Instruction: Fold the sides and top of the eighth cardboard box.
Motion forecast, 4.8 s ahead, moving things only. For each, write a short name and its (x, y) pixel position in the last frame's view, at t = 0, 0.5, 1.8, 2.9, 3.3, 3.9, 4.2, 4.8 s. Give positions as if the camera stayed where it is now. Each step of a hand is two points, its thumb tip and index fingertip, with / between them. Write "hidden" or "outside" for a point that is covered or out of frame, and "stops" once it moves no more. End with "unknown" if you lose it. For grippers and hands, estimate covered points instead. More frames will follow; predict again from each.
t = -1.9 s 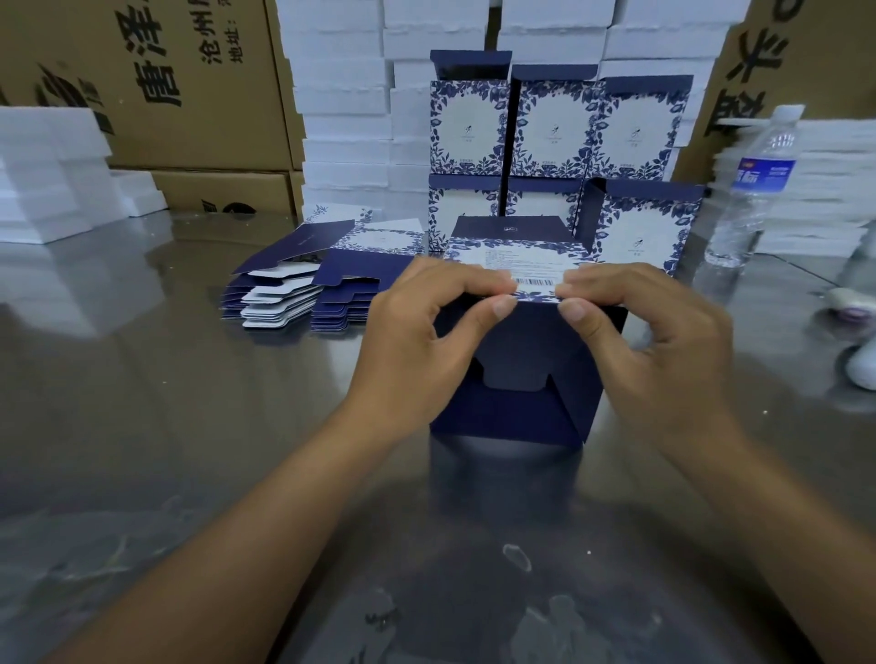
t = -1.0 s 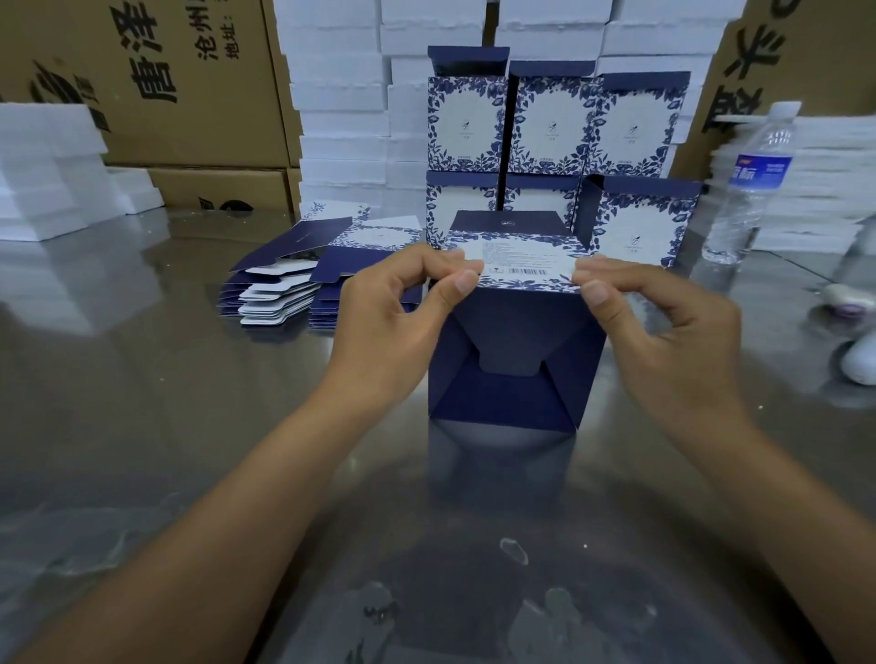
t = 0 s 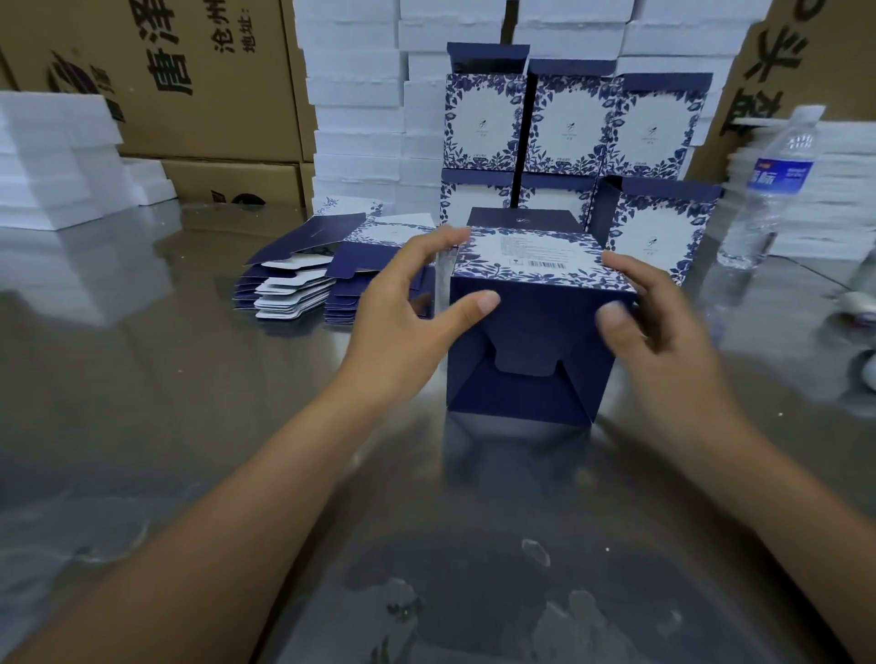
navy and white floral cardboard box: (531, 319) (532, 323) (572, 261) (546, 251) (553, 263) (529, 246) (488, 248) (499, 289)
left hand: (493, 294)/(476, 233) (502, 315)/(481, 224) (431, 258)/(419, 241) (564, 350)/(466, 174) (579, 357)/(482, 164) (559, 338)/(446, 166) (542, 309)/(423, 163) (451, 233)/(384, 172)
right hand: (590, 301)/(595, 252) (557, 328)/(598, 256) (643, 258)/(669, 248) (520, 296)/(502, 263) (514, 306)/(506, 275) (487, 252)/(486, 246) (576, 271)/(551, 237) (520, 292)/(525, 223)

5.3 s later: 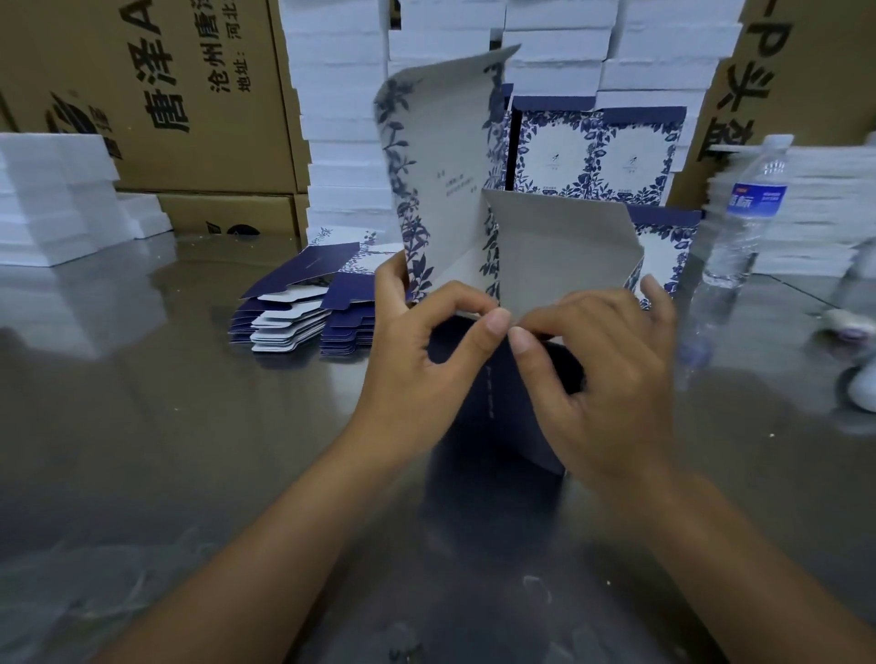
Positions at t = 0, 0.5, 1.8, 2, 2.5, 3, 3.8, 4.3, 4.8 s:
navy and white floral cardboard box: (500, 345) (500, 348) (508, 360) (508, 360) (492, 375) (503, 378) (515, 381) (525, 385) (538, 395)
left hand: (505, 311)/(504, 323) (491, 304)/(491, 324) (428, 277)/(431, 302) (428, 276)/(427, 301) (398, 254)/(415, 273) (426, 281)/(431, 257) (437, 300)/(455, 260) (447, 304)/(462, 264) (459, 307)/(476, 270)
right hand: (526, 313)/(524, 331) (541, 303)/(545, 338) (591, 296)/(583, 344) (597, 291)/(584, 338) (580, 285)/(597, 271) (624, 261)/(610, 307) (565, 308)/(579, 342) (570, 301)/(579, 314) (563, 281)/(580, 294)

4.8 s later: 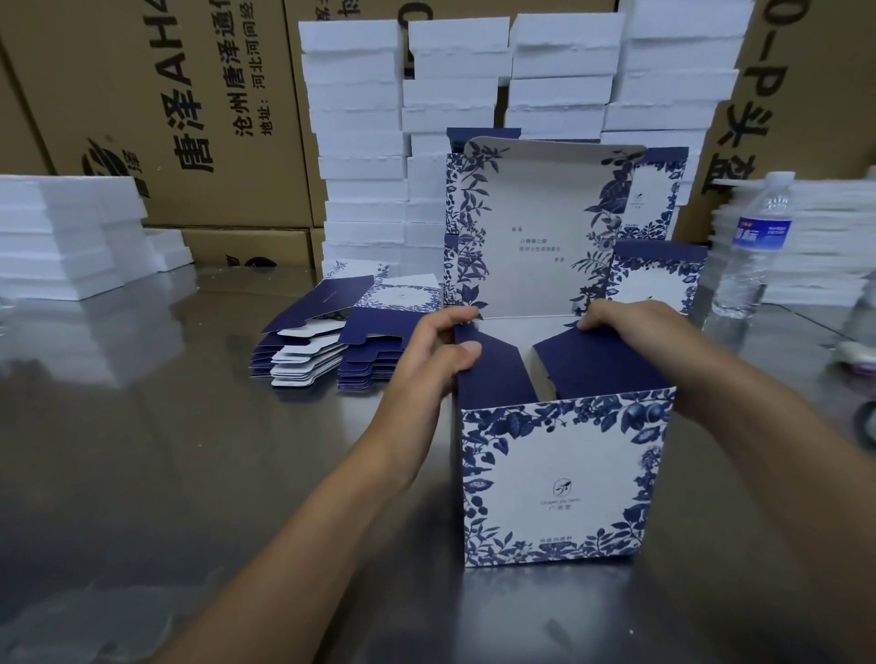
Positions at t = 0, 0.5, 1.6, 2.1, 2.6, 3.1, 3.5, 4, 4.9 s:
navy and white floral cardboard box: (554, 435) (563, 439) (563, 460) (557, 459) (557, 457) (554, 457) (555, 454) (551, 452) (541, 433)
left hand: (477, 351)/(492, 314) (484, 351)/(497, 319) (475, 342)/(489, 319) (514, 329)/(513, 342) (502, 320)/(496, 345) (484, 314)/(467, 345) (471, 311)/(470, 337) (475, 311)/(469, 331) (532, 390)/(533, 376)
right hand: (576, 322)/(593, 336) (592, 311)/(595, 318) (533, 281)/(534, 318) (516, 318)/(529, 341) (524, 315)/(529, 340) (543, 314)/(570, 340) (578, 315)/(605, 343) (579, 315)/(573, 336) (555, 346)/(556, 374)

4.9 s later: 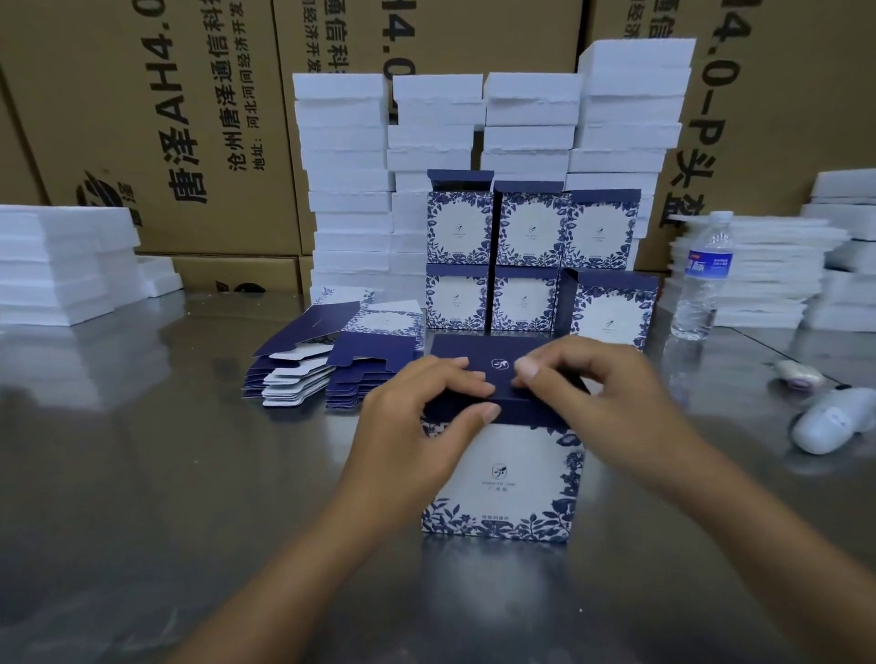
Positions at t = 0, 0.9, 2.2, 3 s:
navy and white floral cardboard box: (501, 438) (498, 400) (511, 377) (526, 312)
left hand: (494, 403)/(494, 391) (473, 360)/(488, 346) (477, 406)/(457, 358) (483, 433)/(480, 404)
right hand: (512, 365)/(513, 389) (527, 358)/(520, 351) (525, 390)/(541, 334) (533, 322)/(537, 271)

